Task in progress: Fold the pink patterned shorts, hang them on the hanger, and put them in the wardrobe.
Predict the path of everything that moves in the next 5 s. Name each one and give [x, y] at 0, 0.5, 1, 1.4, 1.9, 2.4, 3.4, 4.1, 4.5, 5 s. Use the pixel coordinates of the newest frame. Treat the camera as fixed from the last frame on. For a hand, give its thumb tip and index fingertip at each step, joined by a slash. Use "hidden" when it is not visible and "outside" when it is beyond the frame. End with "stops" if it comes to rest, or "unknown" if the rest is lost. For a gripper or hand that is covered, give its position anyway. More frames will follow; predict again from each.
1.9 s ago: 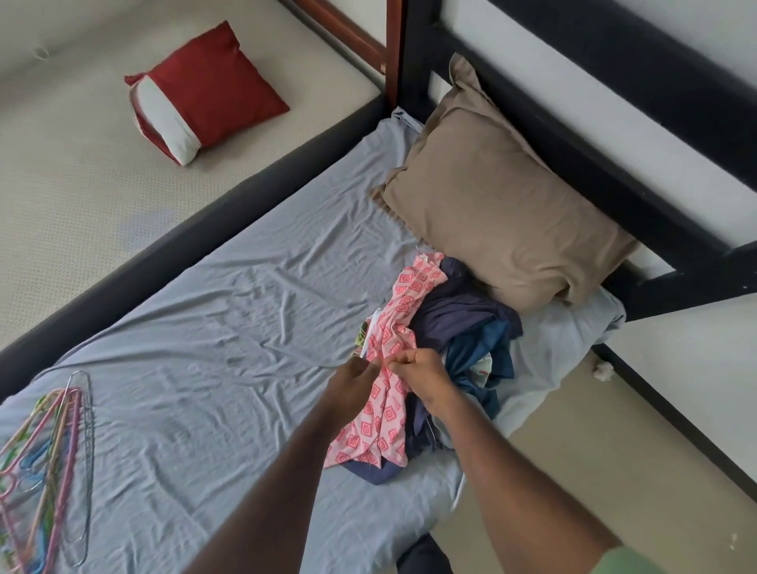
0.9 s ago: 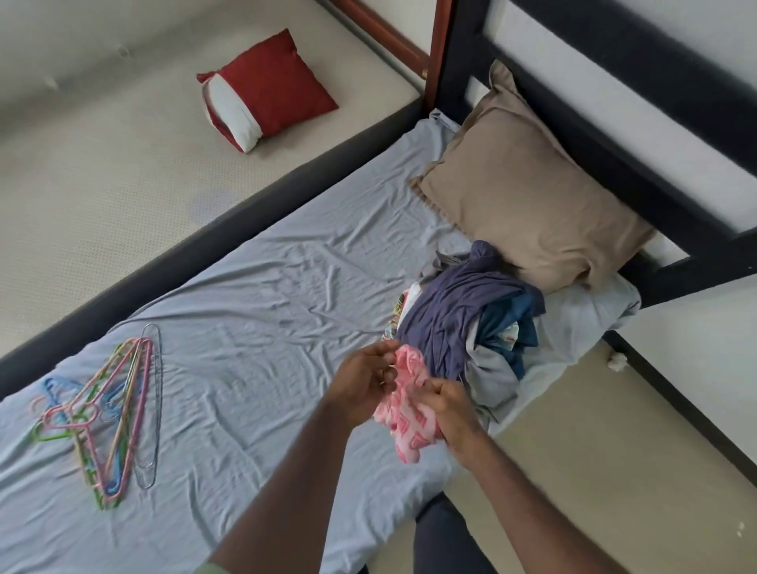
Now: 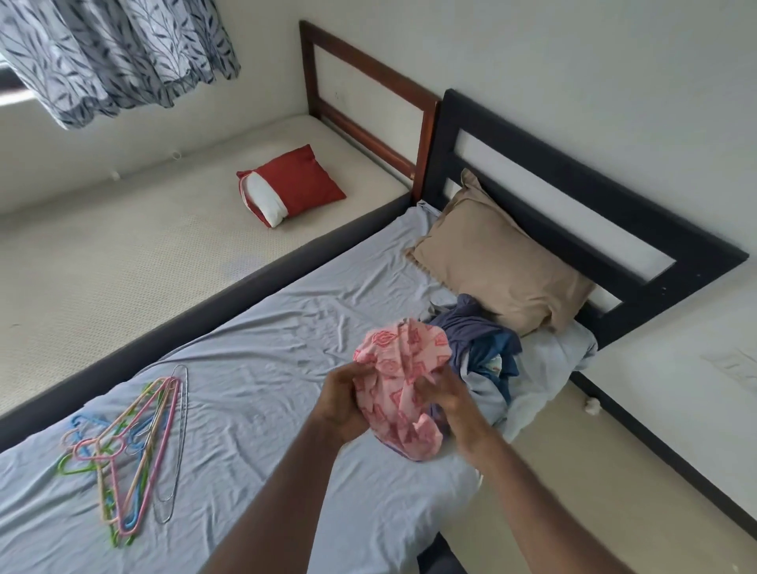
pink patterned shorts: [400, 385] [384, 389] [392, 315] [369, 312] [387, 313] [445, 269] [377, 295] [259, 491] [239, 509] [261, 495]
left hand: [383, 376]/[402, 364] [375, 342]/[376, 327] [327, 219]/[337, 229] [295, 226]/[301, 229] [279, 240]/[285, 240] [403, 187]/[407, 177] [289, 282]/[294, 274] [113, 526]/[134, 517] [88, 569]/[114, 548] [243, 510]/[246, 499]
right hand: [409, 377]/[411, 370] [378, 350]/[381, 328] [474, 298]/[454, 290] [488, 258]/[491, 268] [487, 272]/[477, 279] [555, 227]/[543, 225] [401, 352]/[399, 344] outside outside [343, 491]/[347, 485]

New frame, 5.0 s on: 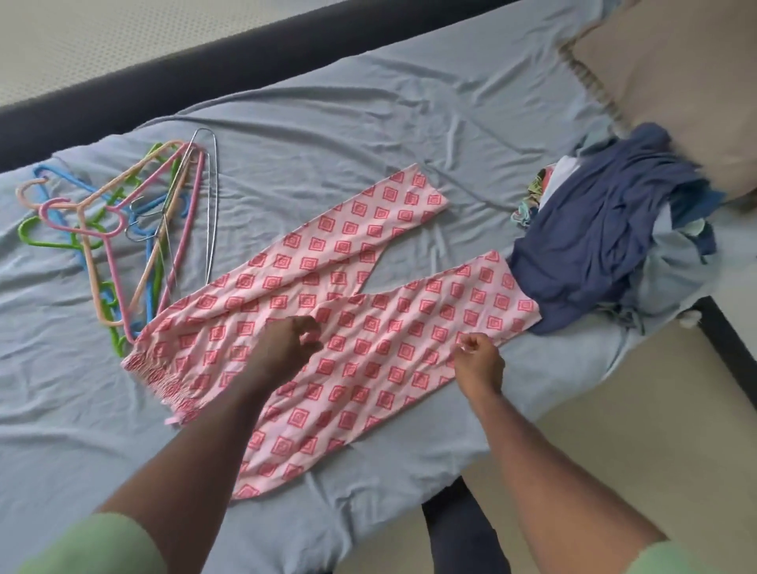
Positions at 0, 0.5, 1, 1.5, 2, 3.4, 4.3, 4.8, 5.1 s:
pink patterned shorts: [343, 331] [354, 302] [348, 310] [346, 307] [356, 292] [371, 353] [360, 349] [329, 371] [336, 379]
left hand: [318, 346]/[320, 333] [460, 294]/[459, 285] [342, 219]/[330, 203] [298, 226]/[295, 229] [309, 218]/[307, 222] [390, 400]/[398, 393] [207, 415]/[183, 426] [173, 423]/[177, 428] [167, 459]/[184, 479]
right hand: [455, 350]/[459, 344] [540, 316]/[542, 316] [458, 218]/[455, 203] [417, 164]/[403, 165] [441, 151]/[438, 151] [533, 322]/[535, 316] [219, 348]/[225, 321] [212, 465]/[213, 464] [213, 488]/[215, 486]

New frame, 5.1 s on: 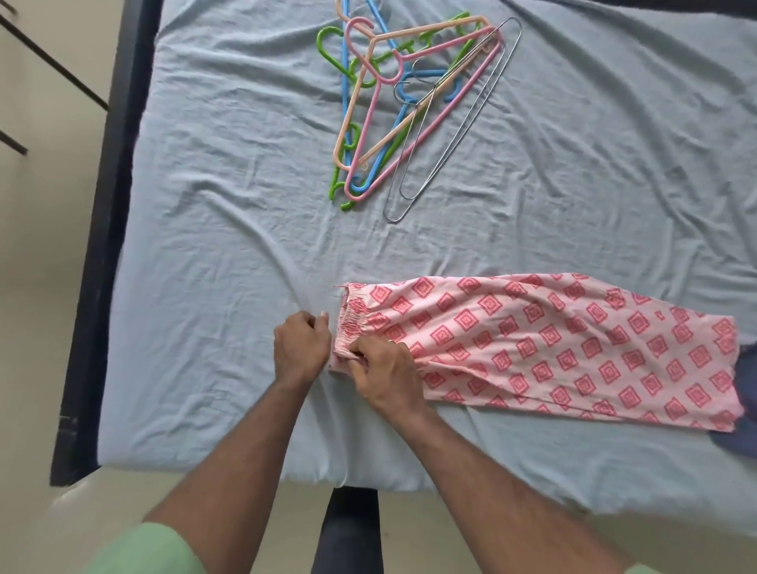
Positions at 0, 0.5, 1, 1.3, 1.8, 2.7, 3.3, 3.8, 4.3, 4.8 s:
pink patterned shorts: [532, 349] [531, 352] [535, 352] [539, 351] [542, 352] [536, 348] [547, 341] [542, 318] [536, 336] [540, 345]
left hand: [322, 310]/[322, 335] [368, 327]/[342, 341] [358, 318]/[334, 325] [353, 336]/[331, 326] [356, 351]/[333, 342] [354, 287]/[343, 296] [356, 241]/[346, 250] [370, 276]/[334, 282] [371, 299]/[344, 288] [525, 323]/[503, 295]
right hand: [350, 360]/[352, 360] [406, 387]/[399, 376] [448, 394]/[451, 398] [446, 405]/[447, 405] [488, 401]/[477, 395] [447, 329]/[444, 282] [445, 272]/[436, 248] [402, 248]/[389, 241] [446, 291]/[436, 274] [663, 363]/[670, 348]

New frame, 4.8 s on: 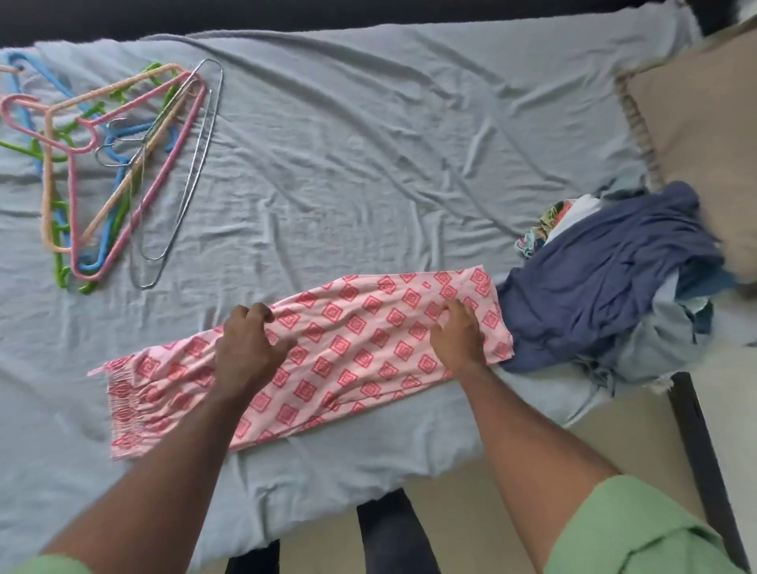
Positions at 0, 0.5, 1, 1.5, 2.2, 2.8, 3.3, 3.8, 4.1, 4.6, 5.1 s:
pink patterned shorts: [319, 355] [331, 340] [318, 344] [263, 363] [221, 383] [220, 387] [200, 387] [200, 387] [200, 387] [200, 387] [241, 378]
silver wire hanger: [172, 172] [172, 172] [172, 172] [172, 172] [172, 172] [172, 172] [172, 172] [177, 177] [154, 188] [87, 307] [98, 403]
left hand: [296, 341]/[272, 322] [389, 349]/[378, 318] [391, 309]/[382, 313] [260, 334]/[302, 366] [132, 367]/[120, 367] [128, 368]/[106, 378] [111, 283]/[98, 292] [101, 282]/[98, 292] [97, 249]/[107, 253] [52, 291]/[77, 295] [66, 380]/[98, 388]
right hand: [436, 327]/[441, 311] [487, 316]/[505, 304] [464, 319]/[471, 313] [273, 372]/[273, 366] [104, 444]/[107, 430] [172, 392]/[165, 393] [157, 263]/[156, 249] [126, 229]/[131, 227] [125, 265]/[124, 288] [163, 358]/[171, 354] [303, 353]/[314, 349]

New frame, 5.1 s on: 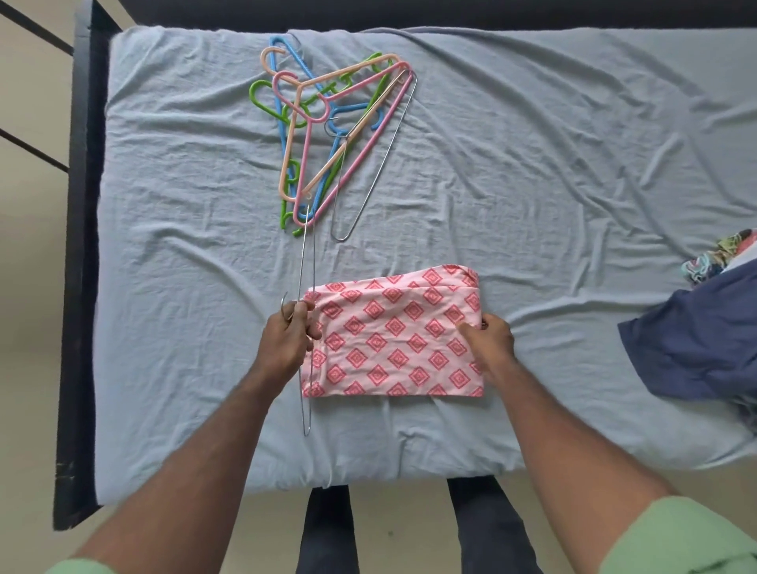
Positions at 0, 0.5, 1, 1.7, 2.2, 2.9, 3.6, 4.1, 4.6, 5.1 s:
pink patterned shorts: [394, 335] [329, 344] [265, 359] [182, 353] [181, 343] [208, 350] [179, 375] [188, 395] outside hidden
silver wire hanger: [305, 325] [256, 365] [186, 387] [161, 385] [201, 356] [234, 346] [229, 337] [232, 345] outside hidden
left hand: [302, 301]/[318, 313] [248, 341]/[255, 356] [155, 365]/[167, 395] [102, 383]/[131, 382] [142, 359]/[171, 367] [180, 380]/[181, 379] [152, 408]/[149, 419] [170, 437]/[153, 440] outside unknown
right hand: [458, 325]/[464, 324] [319, 328]/[331, 306] [187, 368]/[183, 362] [112, 394]/[96, 375] [177, 372]/[160, 361] [221, 360]/[214, 339] [207, 336]/[188, 320] [195, 355]/[180, 342] unknown

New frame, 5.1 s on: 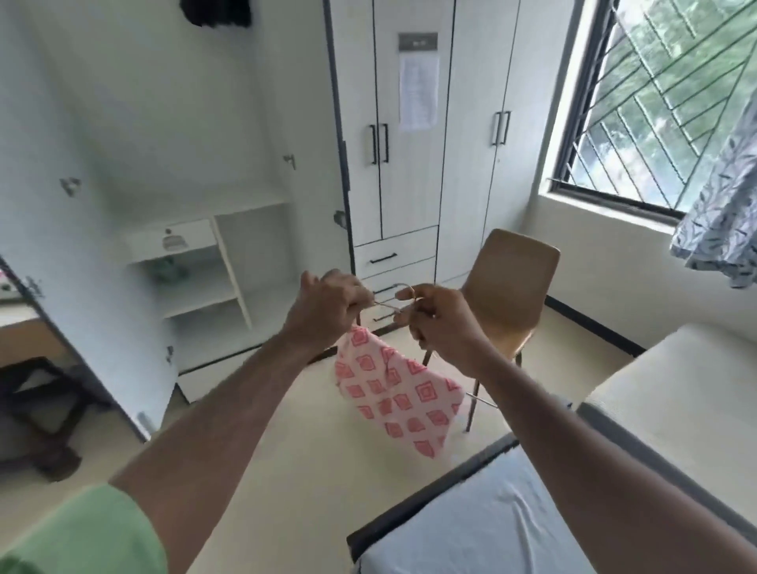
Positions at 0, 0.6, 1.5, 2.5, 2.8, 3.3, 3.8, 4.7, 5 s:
pink patterned shorts: [396, 391] [160, 217] [138, 72] [166, 7] outside outside outside outside outside
silver wire hanger: [396, 325] [142, 146] [107, 8] outside outside outside outside outside outside
left hand: [371, 303]/[374, 301] [111, 135]/[122, 141] [92, 23]/[89, 31] outside/[147, 3] outside outside outside outside outside
right hand: [415, 319]/[400, 304] [234, 162]/[229, 167] [161, 10]/[172, 28] outside outside outside outside outside outside

